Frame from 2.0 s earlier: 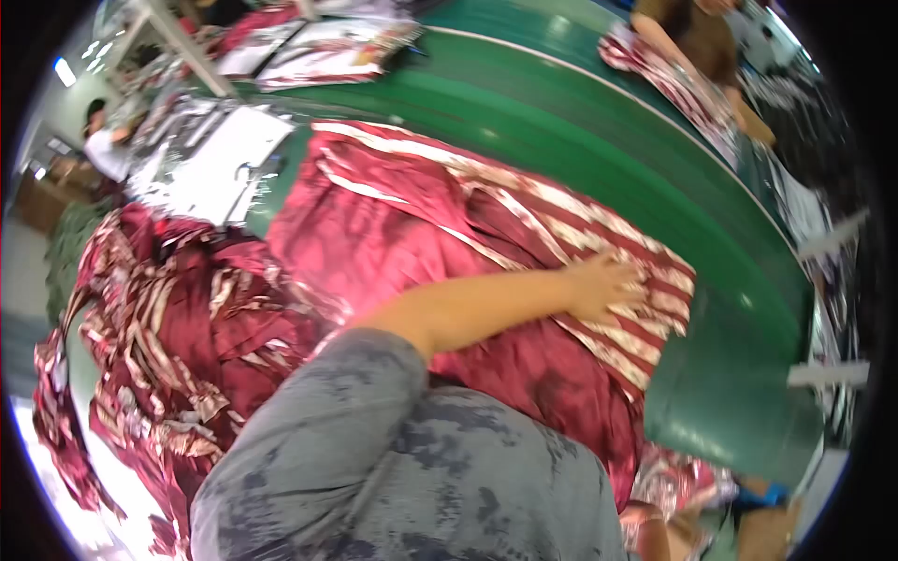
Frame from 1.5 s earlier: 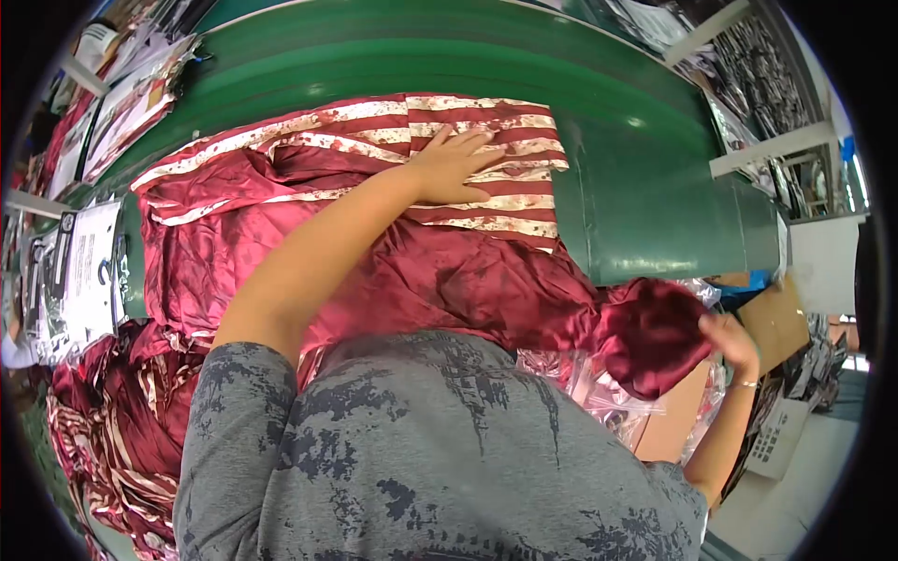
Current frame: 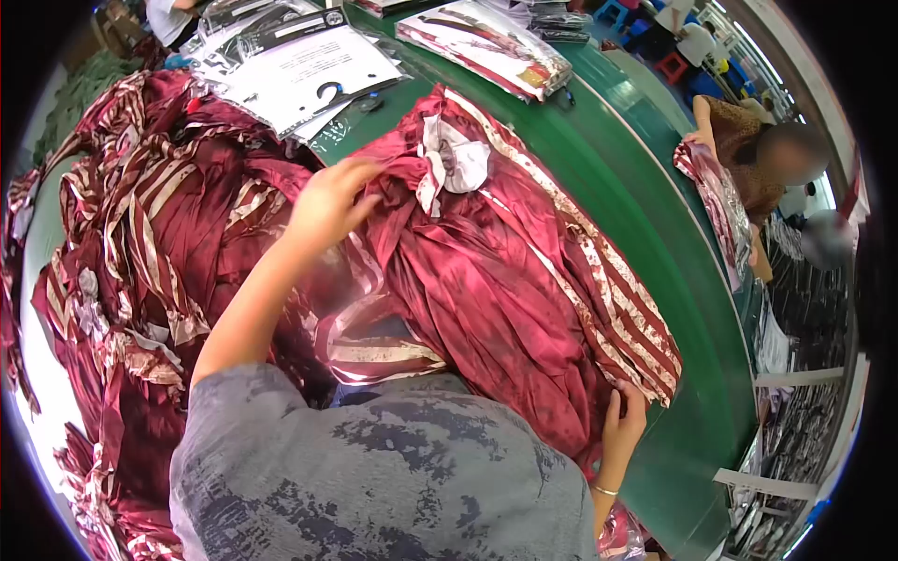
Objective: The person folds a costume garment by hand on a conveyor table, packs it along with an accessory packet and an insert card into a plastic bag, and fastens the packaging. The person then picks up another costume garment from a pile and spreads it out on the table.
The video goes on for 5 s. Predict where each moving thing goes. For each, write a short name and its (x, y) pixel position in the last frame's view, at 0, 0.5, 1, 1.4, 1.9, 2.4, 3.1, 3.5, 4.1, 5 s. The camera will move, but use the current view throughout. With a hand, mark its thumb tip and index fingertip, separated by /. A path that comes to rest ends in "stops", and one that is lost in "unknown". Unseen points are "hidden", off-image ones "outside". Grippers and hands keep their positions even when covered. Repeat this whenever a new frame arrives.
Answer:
red and cream striped costume: (498, 273) (469, 290) (464, 287) (494, 290) (539, 304) (582, 324) (559, 316) (584, 310) (584, 307) (594, 316)
left hand: (374, 202)/(376, 175) (352, 328)/(358, 318) (345, 357)/(345, 296) (375, 186)/(384, 187) (449, 147)/(443, 156) (454, 175)/(484, 156) (473, 284)/(466, 275) (513, 217)/(521, 213) (536, 209)/(524, 206) (567, 262)/(596, 244)
right hand: (617, 392)/(621, 384) (430, 416)/(411, 378) (436, 359)/(429, 344) (427, 395)/(426, 395) (654, 417)/(640, 389) (656, 410)/(663, 399) (608, 442)/(614, 425) (645, 416)/(663, 397) (657, 414)/(650, 407) (579, 295)/(604, 271)

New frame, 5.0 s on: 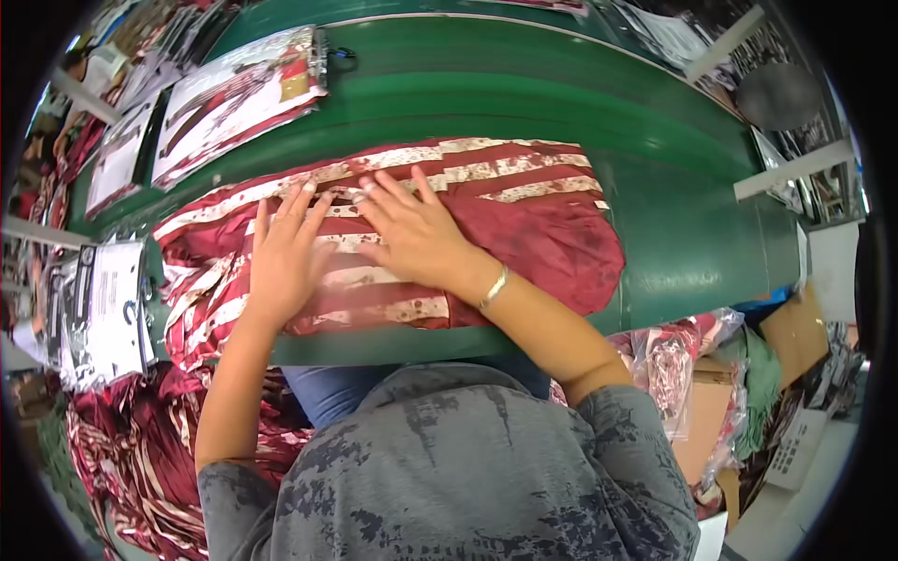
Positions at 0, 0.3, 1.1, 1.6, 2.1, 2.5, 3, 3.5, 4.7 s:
red and cream striped costume: (407, 245) (378, 245) (320, 246) (365, 235) (382, 240) (372, 240) (363, 235) (370, 235) (443, 229)
left hand: (325, 242)/(327, 197) (254, 239)/(257, 208) (201, 299)/(165, 280) (193, 247)/(167, 249) (191, 264)/(184, 261) (136, 219)/(145, 215) (190, 286)/(150, 268) (183, 268)/(179, 256) (335, 104)/(342, 86)
right hand: (372, 248)/(369, 199) (538, 179)/(561, 157) (197, 260)/(182, 209) (217, 258)/(203, 247) (301, 228)/(302, 192) (304, 233)/(303, 193) (298, 230)/(301, 195) (300, 231)/(301, 195) (421, 211)/(420, 158)

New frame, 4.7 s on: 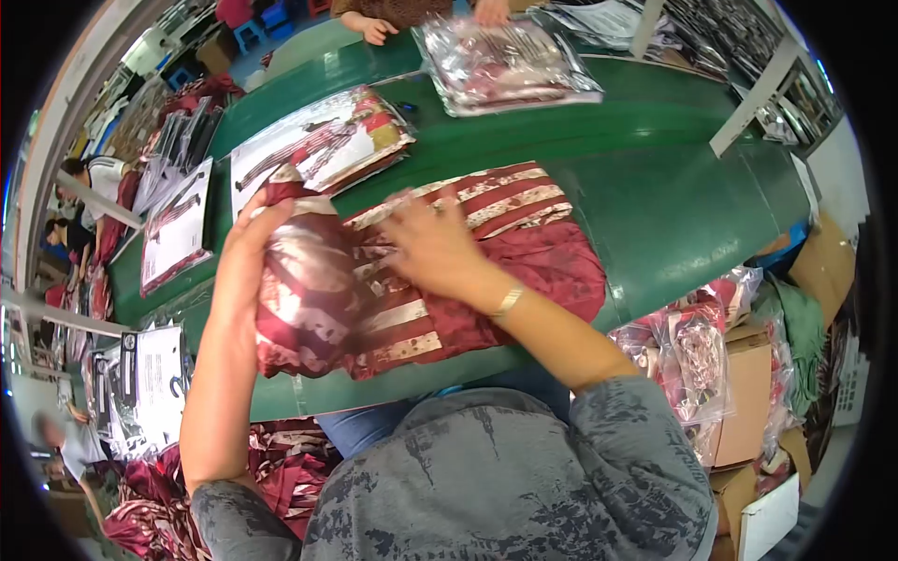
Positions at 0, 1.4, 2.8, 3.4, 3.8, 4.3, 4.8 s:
red and cream striped costume: (421, 273) (459, 272) stops
clear packet with clown mask: hidden hidden outside (228, 177) (429, 248) (452, 258) (444, 259)
left hand: (288, 202)/(292, 186) (442, 354)/(451, 324) unknown
right hand: (393, 262)/(382, 220) (705, 303)/(723, 295) (149, 79)/outside (370, 234)/(336, 210) (587, 155)/(568, 135) (495, 259)/(487, 198) (476, 284)/(466, 228)

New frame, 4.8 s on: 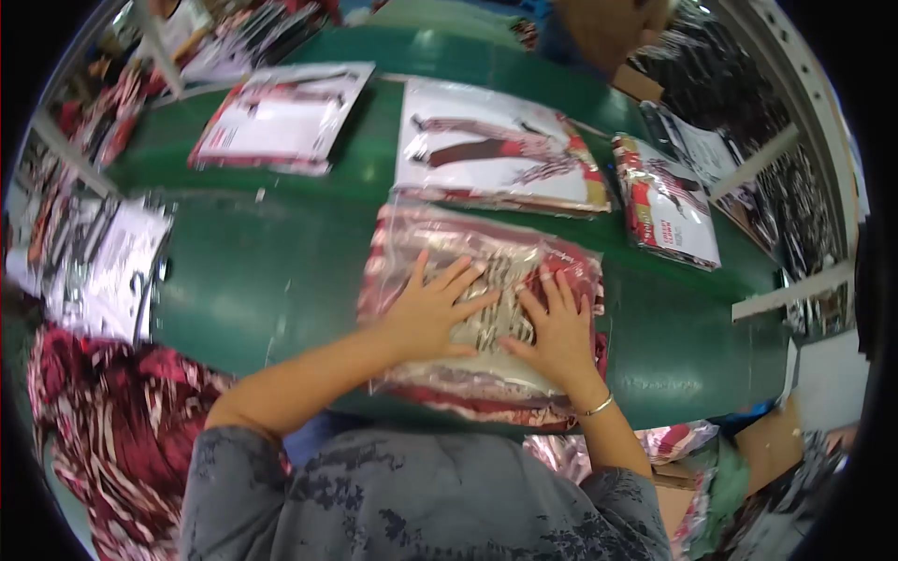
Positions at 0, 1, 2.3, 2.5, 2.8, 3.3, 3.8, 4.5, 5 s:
red and cream striped costume: (480, 320) (475, 330) (510, 316) (503, 314) (497, 317) (513, 306) (460, 322) (418, 364) (459, 331)
clear packet with clown mask: (488, 306) (469, 321) (566, 328) (561, 329) (559, 333) (558, 338) (501, 350) (448, 393) (456, 374)
plastic bag with black header and insert card: (115, 266) (115, 266) (108, 271) (107, 275) (90, 290) (248, 302) (263, 307) (209, 333) (206, 381)
left hand: (471, 354)/(497, 296) (356, 349)/(384, 335) (157, 281)/(132, 272) (151, 282)/(137, 277) (144, 260)/(141, 258) (401, 395)/(403, 372) (381, 367)/(386, 346) (374, 339)/(372, 333) (425, 409)/(422, 401)
right hand: (505, 342)/(522, 288) (407, 253)/(404, 206) (464, 342)/(476, 323) (455, 342)/(466, 320) (447, 345)/(460, 324) (472, 317)/(468, 280) (404, 320)/(416, 287) (355, 369)/(347, 346) (319, 361)/(305, 329)

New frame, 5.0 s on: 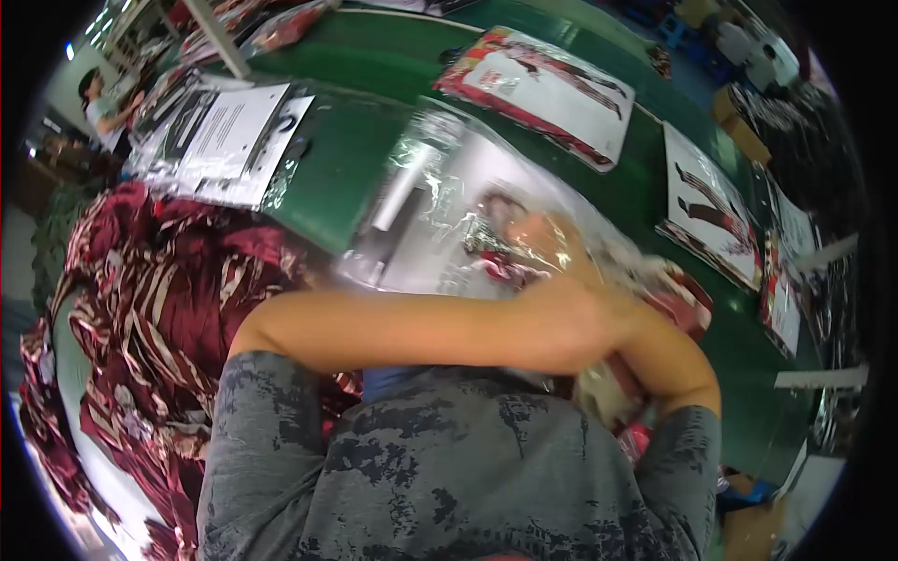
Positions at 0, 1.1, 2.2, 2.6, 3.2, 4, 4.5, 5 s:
red and cream striped costume: (589, 302) (488, 299) (542, 325) (536, 315) (539, 302) (547, 292) (516, 248) (508, 211)
clear packet with clown mask: (603, 330) (523, 290) (565, 313) (563, 300) (563, 286) (564, 284) (524, 236) (515, 200)
plastic bag with black header and insert card: (470, 231) (415, 279) (529, 263) (540, 247) (516, 248) (532, 265) (554, 226) (538, 198)
left hand: (616, 335)/(618, 327) (362, 234)/(372, 210) (440, 253)/(439, 217) (456, 268)/(457, 196) (449, 265)/(449, 214) (453, 246)/(449, 210) (437, 175)/(442, 111) (511, 324)/(534, 279)
right hand: (479, 280)/(474, 246) (420, 271)/(416, 243) (525, 209)/(530, 204) (494, 204)/(487, 192) (513, 310)/(488, 275) (476, 340)/(455, 322) (523, 251)/(530, 193) (523, 340)/(519, 323)

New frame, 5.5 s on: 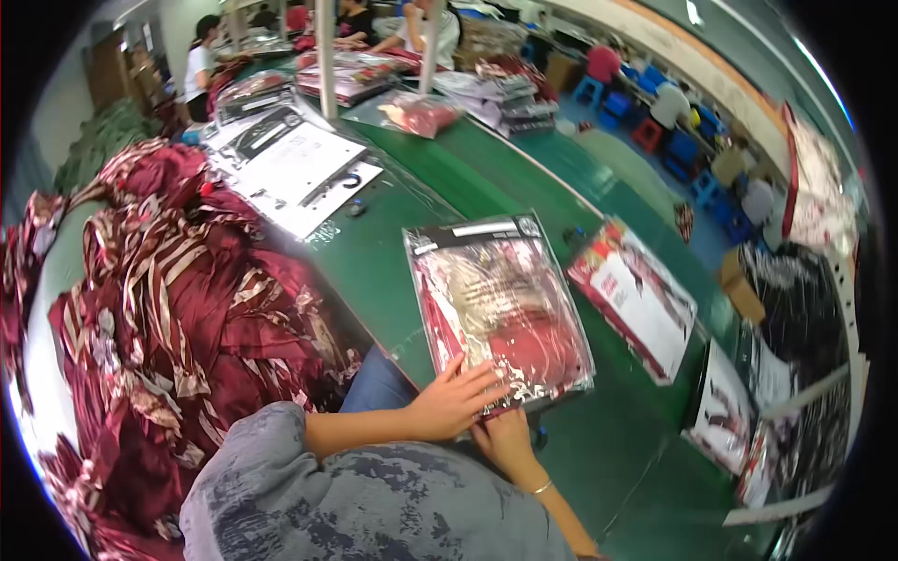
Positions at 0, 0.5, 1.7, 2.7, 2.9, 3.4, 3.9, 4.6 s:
red and cream striped costume: (500, 323) (492, 318) (488, 324) (489, 328) (486, 326) (470, 339) (474, 335) (479, 329)
clear packet with clown mask: (505, 316) (498, 314) (495, 317) (498, 323) (494, 320) (481, 333) (485, 328) (489, 324)
plastic bag with black header and insert card: (498, 311) (490, 311) (487, 315) (489, 321) (487, 321) (473, 333) (476, 331) (479, 323)
left hand: (477, 419)/(508, 388) (469, 408)/(502, 383) (449, 397)/(476, 380) (449, 405)/(465, 392) (453, 402)/(470, 392) (386, 412)/(392, 389) (442, 402)/(443, 401) (449, 417)/(445, 413)
right hand: (472, 425)/(480, 413) (467, 427)/(474, 405) (527, 418)/(529, 418) (486, 434)/(481, 425) (492, 433)/(486, 422) (460, 410)/(463, 403) (463, 399)/(466, 393) (467, 408)/(478, 399)

